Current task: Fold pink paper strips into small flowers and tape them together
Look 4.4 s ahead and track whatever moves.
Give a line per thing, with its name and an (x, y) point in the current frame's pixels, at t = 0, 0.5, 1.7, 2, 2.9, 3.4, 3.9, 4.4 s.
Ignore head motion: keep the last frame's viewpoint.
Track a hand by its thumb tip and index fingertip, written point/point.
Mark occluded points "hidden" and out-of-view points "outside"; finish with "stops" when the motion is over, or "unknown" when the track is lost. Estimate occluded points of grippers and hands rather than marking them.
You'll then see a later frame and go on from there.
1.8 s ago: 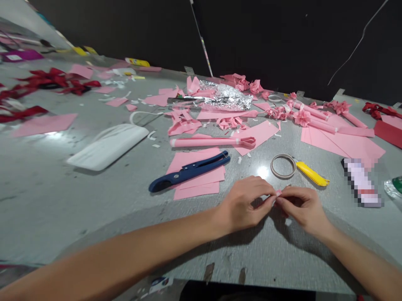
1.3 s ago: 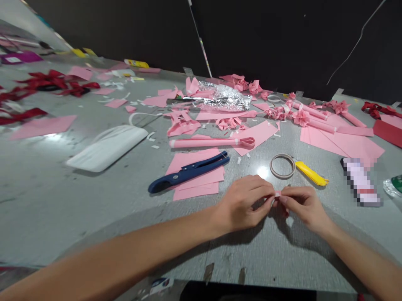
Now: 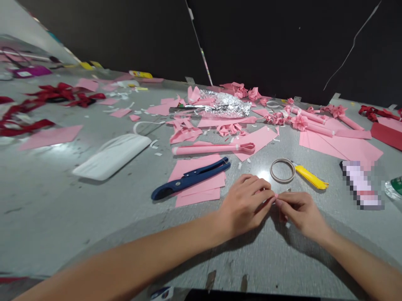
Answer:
left hand: (274, 195)/(274, 199) (274, 195)/(274, 198) (274, 197)/(274, 200) (272, 196)/(273, 200) (274, 196)/(275, 197) (277, 199)/(272, 202) (277, 201)/(272, 208) (281, 201)/(275, 204)
right hand: (274, 199)/(280, 221) (275, 198)/(283, 221) (275, 200)/(284, 219) (275, 201)/(283, 218) (276, 199)/(275, 213) (276, 199)/(277, 212) (279, 201)/(280, 214) (278, 197)/(277, 205)

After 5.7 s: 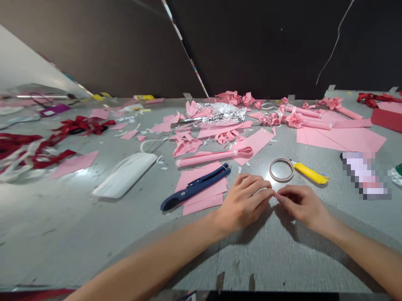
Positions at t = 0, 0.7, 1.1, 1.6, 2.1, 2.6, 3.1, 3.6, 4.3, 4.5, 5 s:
folded pink paper strip: (277, 196) (276, 198) (277, 199) (277, 199) (285, 187) (291, 193) (293, 190) (293, 190) (291, 192) stops
left hand: (269, 193)/(275, 195) (274, 195)/(275, 197) (274, 196)/(274, 198) (272, 194)/(275, 197) (275, 193)/(276, 196) (278, 196)/(272, 198) (276, 195)/(274, 204) (272, 197)/(274, 198) (275, 197)/(275, 201) stops
right hand: (271, 196)/(275, 205) (274, 200)/(276, 209) (275, 200)/(275, 208) (272, 200)/(275, 207) (283, 194)/(276, 196) (273, 203)/(273, 201) (274, 201)/(282, 209) (274, 198)/(282, 207) (273, 200)/(278, 211) stops

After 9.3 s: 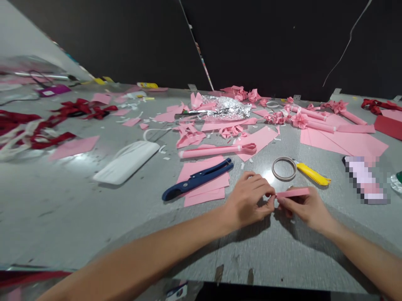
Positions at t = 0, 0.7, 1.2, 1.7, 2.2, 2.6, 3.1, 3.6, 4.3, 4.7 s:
folded pink paper strip: (293, 193) (292, 194) (293, 186) (293, 186) (292, 186) (293, 185) (289, 182) (281, 192) (278, 196) (279, 221)
left hand: (272, 192)/(273, 198) (271, 193)/(272, 198) (268, 176)/(259, 183) (269, 174)/(260, 177) (273, 181)/(267, 179) (280, 193)/(278, 191) (278, 187)/(272, 191) (279, 192)/(278, 191) (273, 195)/(277, 199) (281, 217)/(281, 217)
right hand: (274, 197)/(280, 211) (274, 197)/(280, 211) (279, 191)/(280, 200) (279, 191)/(279, 198) (280, 191)/(277, 196) (281, 188)/(280, 195) (288, 181)/(285, 191) (280, 193)/(277, 202) (288, 184)/(280, 178) (289, 182)/(286, 185)

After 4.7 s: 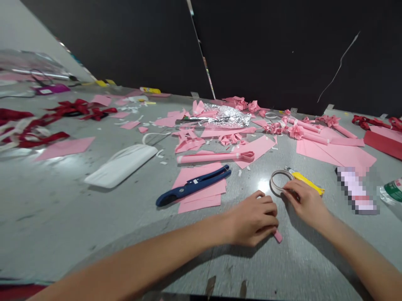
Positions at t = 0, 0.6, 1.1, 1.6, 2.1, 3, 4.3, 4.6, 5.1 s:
thin tape roll: (281, 182) (274, 191) (275, 190) (273, 189) (273, 189) (279, 190) (281, 188) (284, 185) (279, 169)
left hand: (276, 226)/(276, 226) (274, 201)/(272, 201) (275, 203)/(272, 204) (275, 201)/(271, 203) (275, 201)/(271, 202) (272, 202)/(277, 199) (275, 199)/(279, 200) (262, 175)/(265, 175) (269, 186)/(270, 184)
right hand: (285, 191)/(281, 194) (282, 203)/(277, 207) (283, 205)/(279, 209) (281, 203)/(278, 208) (281, 204)/(277, 206) (277, 202)/(273, 207) (276, 201)/(270, 202) (279, 199)/(272, 200) (278, 190)/(274, 188)

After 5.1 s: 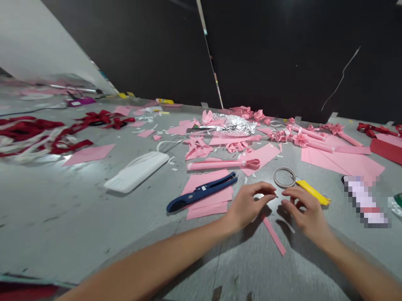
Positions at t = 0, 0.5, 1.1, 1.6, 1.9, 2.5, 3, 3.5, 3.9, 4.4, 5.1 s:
folded pink paper strip: (273, 235) (278, 239) (283, 207) (277, 208) (274, 200) (278, 201) (278, 202) (278, 203) (279, 205) (279, 209) (275, 214)
left hand: (276, 193)/(277, 191) (282, 233)/(284, 225) (276, 207)/(279, 211) (281, 208)/(279, 208) (279, 199)/(276, 208) (279, 204)/(280, 212) (280, 205)/(281, 211) (281, 207)/(281, 212) (280, 208)/(282, 214) (280, 210)/(279, 218) (282, 205)/(283, 214)
right hand: (285, 197)/(281, 195) (290, 193)/(288, 195) (283, 205)/(287, 178) (285, 205)/(282, 193) (289, 201)/(287, 202) (284, 203)/(282, 207) (285, 203)/(282, 208) (285, 203)/(282, 208) (284, 202)/(284, 206) (282, 207)/(281, 219) (284, 203)/(282, 206)

